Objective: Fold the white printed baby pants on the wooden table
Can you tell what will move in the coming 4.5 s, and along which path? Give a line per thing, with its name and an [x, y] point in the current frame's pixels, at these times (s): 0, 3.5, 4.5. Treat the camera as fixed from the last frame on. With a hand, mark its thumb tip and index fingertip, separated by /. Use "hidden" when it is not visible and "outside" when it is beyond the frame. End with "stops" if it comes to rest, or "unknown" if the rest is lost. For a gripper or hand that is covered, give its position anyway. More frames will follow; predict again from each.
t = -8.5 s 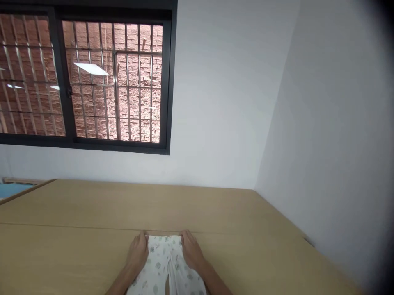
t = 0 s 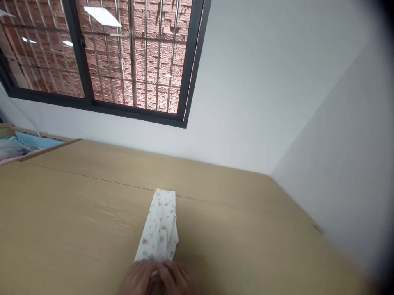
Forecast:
white printed baby pants: [159, 232] hidden [166, 236]

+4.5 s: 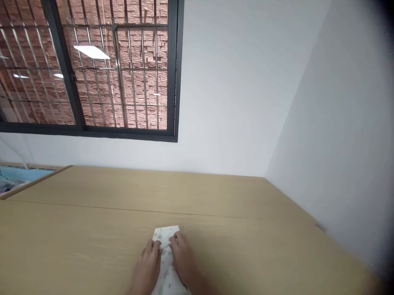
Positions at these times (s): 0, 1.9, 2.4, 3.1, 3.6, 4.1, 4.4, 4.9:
white printed baby pants: [167, 262] [163, 253] [165, 256] [168, 261] [172, 248] [169, 245] [169, 247] [172, 250]
right hand: [174, 248]/[168, 244] [158, 275]/[147, 261] [167, 230]/[163, 216] [185, 265]/[182, 268] [184, 238]/[182, 237] [162, 257]/[161, 237] [172, 251]/[174, 233] [180, 257]/[180, 234]

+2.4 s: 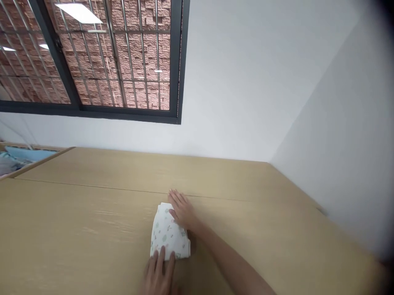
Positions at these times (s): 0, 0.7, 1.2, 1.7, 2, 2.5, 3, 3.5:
white printed baby pants: [169, 234] [172, 239] [175, 227] [173, 225] [173, 226] [175, 229] [177, 227] [175, 255]
left hand: [172, 271]/[171, 254] [161, 253]/[162, 248] [163, 221]/[161, 219] [173, 233]/[176, 216] [169, 229]/[164, 214] [169, 235]/[167, 219] [170, 233]/[169, 224] [168, 262]/[164, 244]
right hand: [170, 212]/[167, 199] [188, 244]/[185, 246] [187, 219]/[185, 217] [165, 236]/[165, 218] [175, 230]/[178, 214] [183, 236]/[183, 215] [187, 231]/[183, 222] [180, 235]/[183, 222]

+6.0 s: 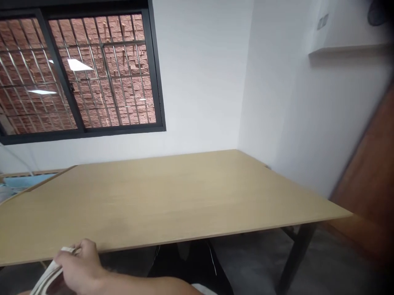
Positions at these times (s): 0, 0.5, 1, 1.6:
white printed baby pants: hidden [81, 259] [157, 224] [179, 194]

